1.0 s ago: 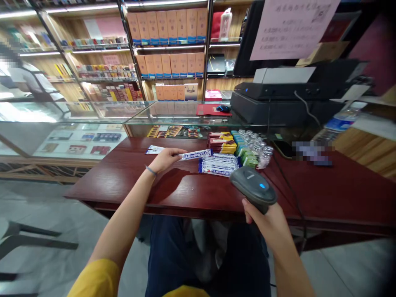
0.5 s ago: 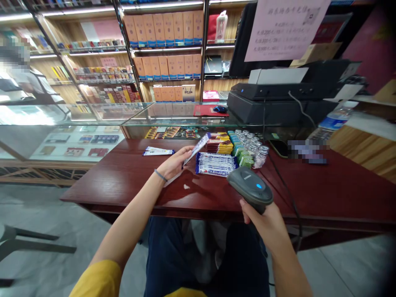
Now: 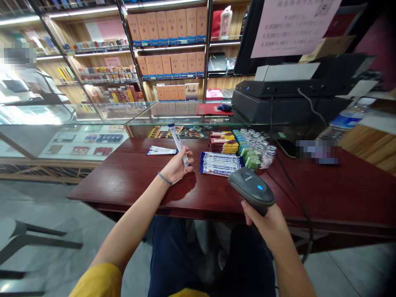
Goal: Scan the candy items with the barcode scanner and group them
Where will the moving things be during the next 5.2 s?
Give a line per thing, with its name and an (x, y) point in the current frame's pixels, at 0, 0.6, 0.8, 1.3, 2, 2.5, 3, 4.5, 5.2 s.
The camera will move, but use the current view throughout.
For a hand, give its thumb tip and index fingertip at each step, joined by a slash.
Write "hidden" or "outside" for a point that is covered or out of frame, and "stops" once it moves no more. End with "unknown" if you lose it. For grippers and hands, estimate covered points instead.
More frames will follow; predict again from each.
dark gray barcode scanner: (252, 190) (252, 190) (248, 192) (259, 193) (277, 194) (279, 194) (278, 194) (249, 190) (251, 192)
blue and white candy stick: (178, 144) (200, 152) (200, 156) (199, 154) (223, 176) (225, 175) (226, 175) (219, 174) (219, 174)
blue and white candy stick: (162, 152) (162, 152) (162, 152) (162, 152) (162, 152) (162, 152) (162, 152) (167, 154) (185, 149)
left hand: (188, 145)/(189, 151) (200, 157)/(199, 159) (200, 159)/(199, 159) (198, 157)/(197, 159) (213, 178)/(218, 172) (218, 176)/(220, 173) (219, 177)/(220, 171) (164, 156)/(164, 154) (191, 149)/(187, 149)

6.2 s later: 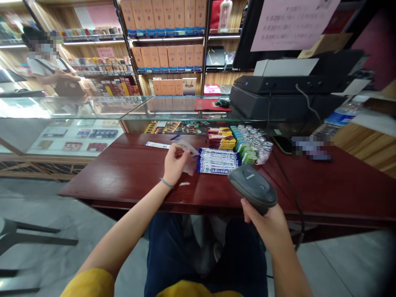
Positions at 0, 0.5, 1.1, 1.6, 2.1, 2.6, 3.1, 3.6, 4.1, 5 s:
dark gray barcode scanner: (253, 188) (269, 189) (294, 195) (292, 194) (287, 193) (278, 188) (254, 179) (251, 180) (247, 189) (246, 196)
blue and white candy stick: (184, 145) (213, 168) (222, 162) (223, 171) (224, 172) (217, 172) stops
blue and white candy stick: (158, 145) (158, 145) (158, 145) (158, 145) (158, 145) (158, 145) (158, 145) (163, 146) (178, 153) (185, 156)
left hand: (190, 151)/(187, 150) (201, 168)/(204, 168) (218, 159)/(220, 156) (216, 169)/(221, 170) (217, 171)/(222, 168) (190, 149)/(194, 145) (154, 147)/(157, 141) (156, 148)/(156, 147) (171, 156)/(172, 156) (177, 167)/(181, 157)
right hand: (241, 198)/(243, 199) (254, 199)/(256, 205) (274, 203)/(276, 210) (273, 201)/(276, 209) (269, 201)/(270, 207) (261, 197)/(266, 207) (241, 190)/(248, 204) (238, 191)/(245, 205) (235, 201)/(238, 207) (236, 209)/(236, 206)

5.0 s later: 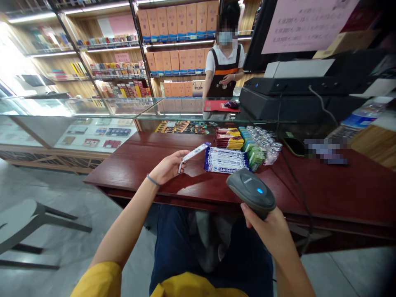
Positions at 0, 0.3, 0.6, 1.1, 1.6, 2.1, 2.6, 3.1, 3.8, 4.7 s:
dark gray barcode scanner: (251, 192) (259, 192) (263, 192) (292, 196) (306, 203) (307, 204) (295, 196) (216, 179) (176, 154) hidden
blue and white candy stick: (194, 153) (201, 155) (202, 157) (228, 174) (226, 171) stops
left hand: (187, 162)/(191, 153) (195, 159)/(198, 158) (196, 157)/(200, 160) (221, 172)/(220, 172) (222, 171)/(220, 168) (222, 169)/(221, 169) (235, 179)/(236, 177) (237, 187)/(231, 180) (183, 155)/(184, 157) unknown
right hand: (241, 203)/(241, 201) (246, 203)/(248, 208) (249, 201)/(253, 211) (274, 205)/(277, 218) (286, 211)/(288, 220) (286, 212)/(289, 218) (276, 207)/(286, 200) (252, 211)/(246, 180) (368, 138)/(370, 133) (322, 160)/(329, 157)

